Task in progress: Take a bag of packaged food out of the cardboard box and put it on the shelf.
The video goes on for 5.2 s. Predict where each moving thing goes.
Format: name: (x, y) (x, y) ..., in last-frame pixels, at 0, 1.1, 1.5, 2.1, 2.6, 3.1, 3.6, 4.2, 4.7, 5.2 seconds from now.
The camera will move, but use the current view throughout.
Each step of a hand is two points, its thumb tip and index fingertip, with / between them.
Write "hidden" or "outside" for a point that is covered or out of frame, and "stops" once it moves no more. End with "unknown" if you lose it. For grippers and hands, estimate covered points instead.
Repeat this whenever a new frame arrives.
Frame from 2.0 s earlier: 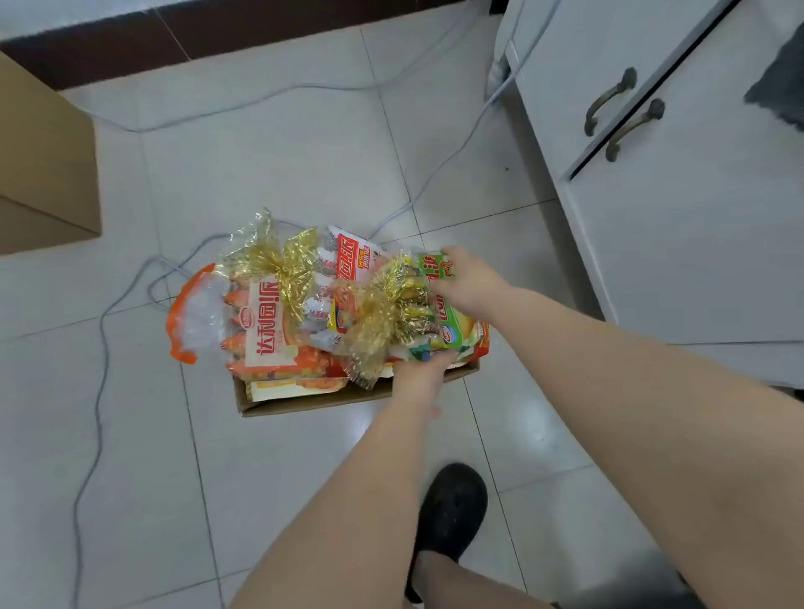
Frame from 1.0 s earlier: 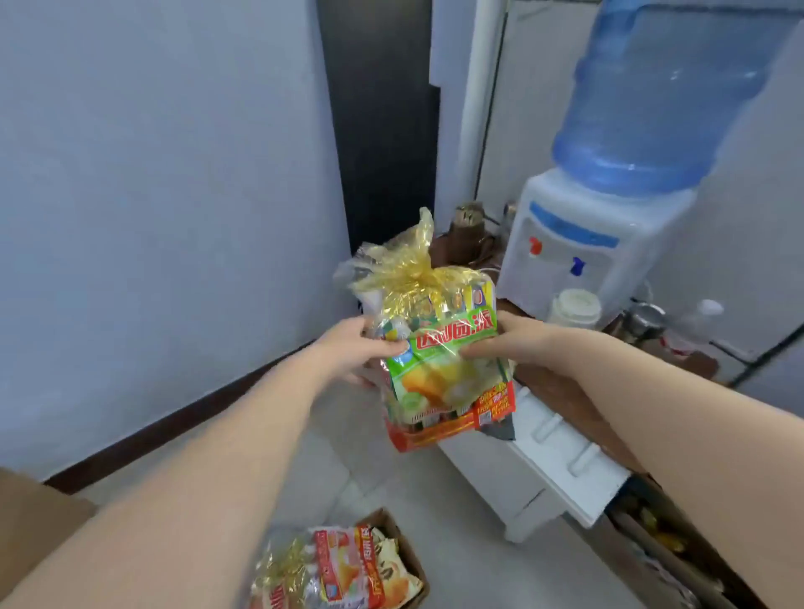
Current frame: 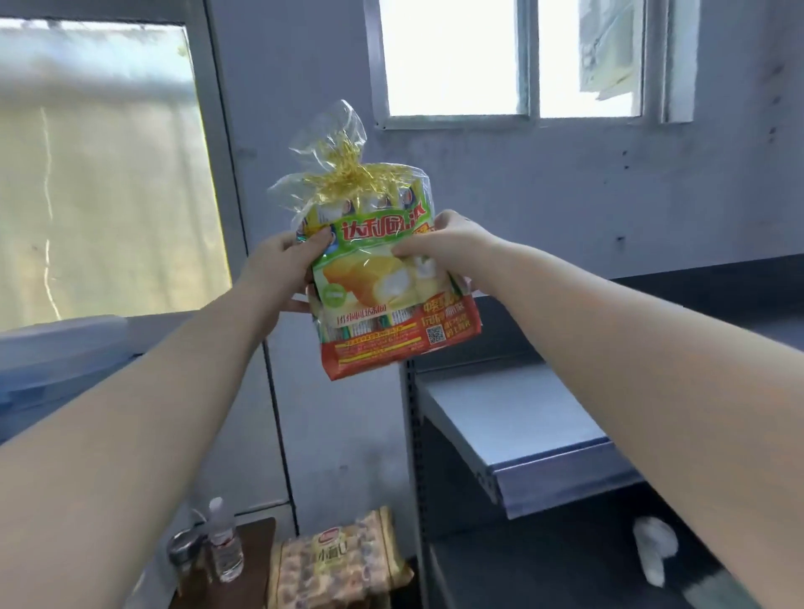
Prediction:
green-label snack cake bag with gold top: (379, 270) (548, 303) (537, 310) (533, 313) (542, 312) (545, 298) stops
left hand: (331, 227)/(328, 248) (541, 264)/(522, 272) (533, 276)/(518, 280) (530, 276)/(509, 279) (537, 286)/(497, 279) (474, 336)/(464, 330) outside/(198, 605) unknown
right hand: (389, 245)/(418, 232) (569, 284)/(572, 279) (557, 294)/(558, 289) (554, 298)/(554, 297) (572, 282)/(584, 262) (527, 330)/(512, 324) (287, 548)/(263, 544) outside outside outside

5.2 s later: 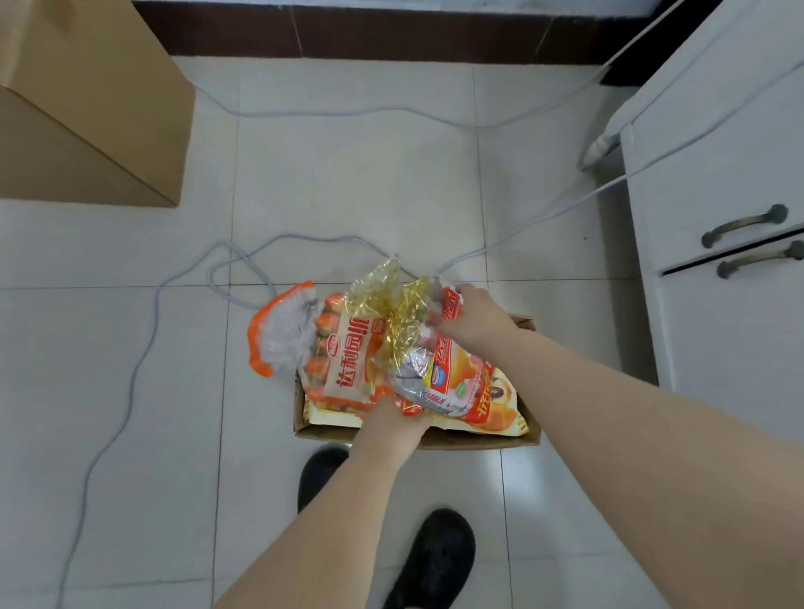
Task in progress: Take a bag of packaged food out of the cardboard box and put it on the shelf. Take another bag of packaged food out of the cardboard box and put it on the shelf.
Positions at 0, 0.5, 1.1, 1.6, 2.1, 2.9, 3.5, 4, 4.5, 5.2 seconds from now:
red-label snack cake bag with gold top: (442, 358) (445, 341) hidden hidden hidden hidden hidden hidden hidden hidden
left hand: (437, 407)/(428, 394) (434, 346)/(412, 330) unknown
right hand: (431, 321)/(449, 295) (440, 302)/(473, 271) unknown

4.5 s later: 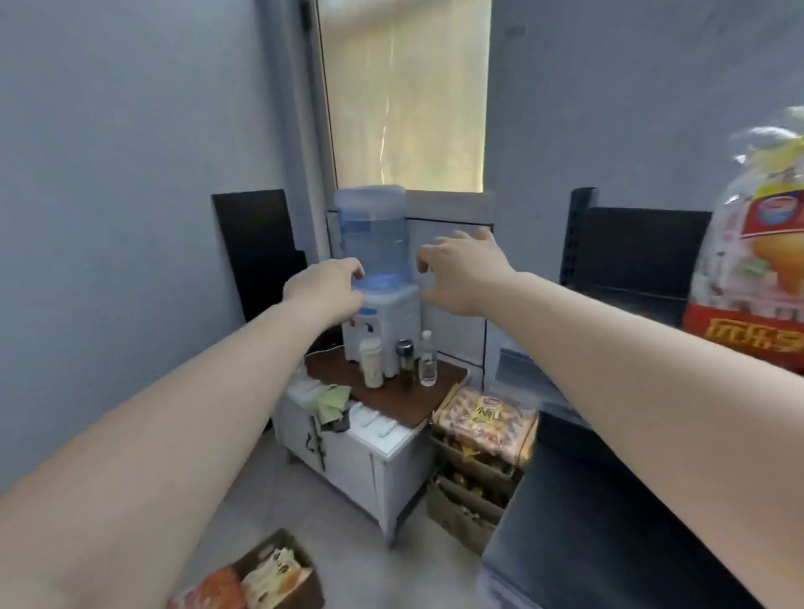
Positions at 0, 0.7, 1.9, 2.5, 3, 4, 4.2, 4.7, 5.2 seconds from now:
orange snack cake bag: (214, 593) (214, 593) (176, 606) outside (113, 517) (179, 244) (230, 220) (370, 177) (657, 204)
left hand: (353, 288)/(363, 272) (70, 447)/(81, 436) outside outside (111, 528)/(98, 540) (160, 246)/(158, 246) (212, 219)/(215, 219) (342, 179)/(350, 178) (593, 195)/(580, 195)
right hand: (422, 279)/(422, 265) (159, 424)/(158, 417) (177, 595)/(175, 584) outside/(187, 604) (114, 508)/(129, 492) (187, 238)/(220, 237) (237, 214)/(263, 213) (377, 169)/(420, 171) (686, 185)/(787, 193)

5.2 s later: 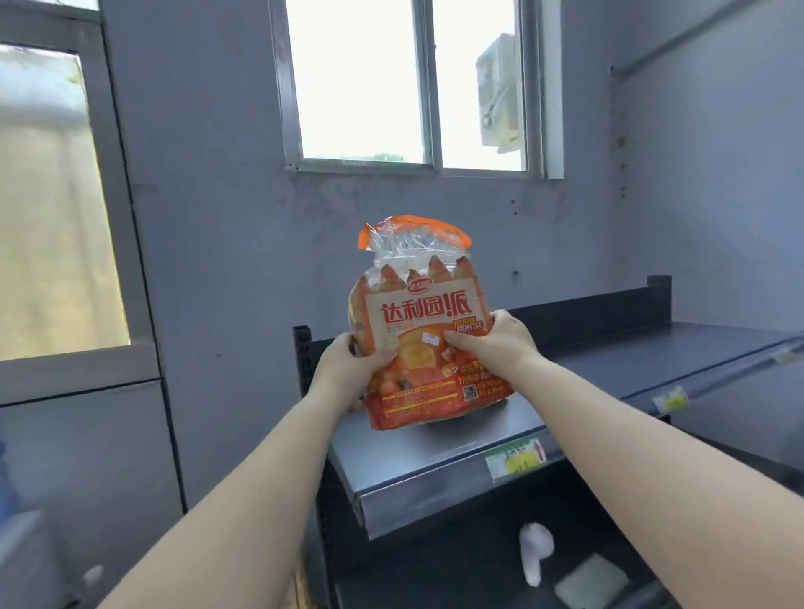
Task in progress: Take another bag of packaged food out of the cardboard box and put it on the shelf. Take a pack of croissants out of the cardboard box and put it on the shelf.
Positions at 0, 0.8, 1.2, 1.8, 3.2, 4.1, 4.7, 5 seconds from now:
orange snack cake bag: (427, 339) (468, 360) stops
left hand: (397, 341)/(377, 341) (459, 367)/(431, 357) (467, 366)/(432, 358) (406, 367)/(394, 355) unknown
right hand: (440, 328)/(467, 324) (489, 352)/(504, 342) (494, 346)/(510, 329) (476, 342)/(471, 337) unknown

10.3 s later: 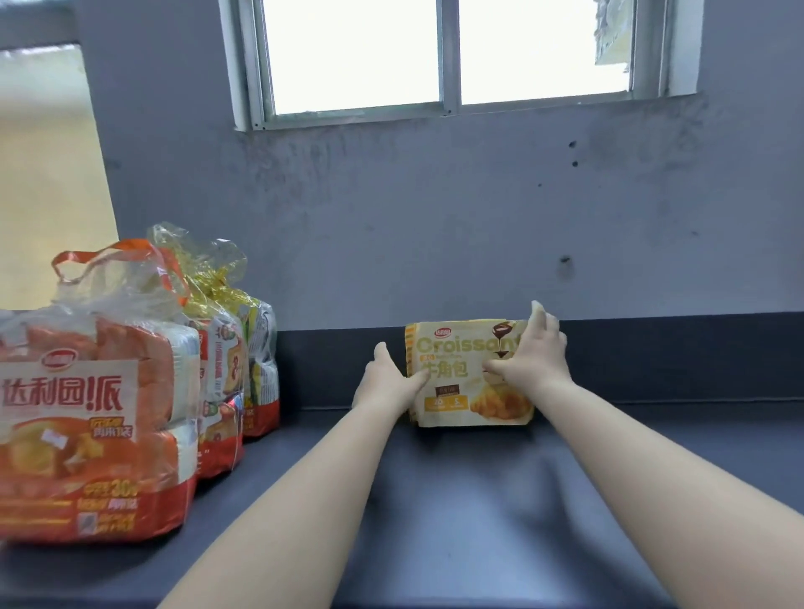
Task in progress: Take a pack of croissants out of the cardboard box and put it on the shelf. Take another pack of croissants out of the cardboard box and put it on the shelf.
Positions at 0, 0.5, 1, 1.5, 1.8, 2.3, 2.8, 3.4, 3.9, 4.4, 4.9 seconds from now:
pale yellow croissant pack: (469, 373) hidden hidden hidden hidden hidden hidden hidden hidden hidden outside
left hand: (427, 366)/(378, 339) (23, 285)/(41, 271) unknown
right hand: (484, 362)/(536, 304) (157, 275)/(141, 264) outside unknown

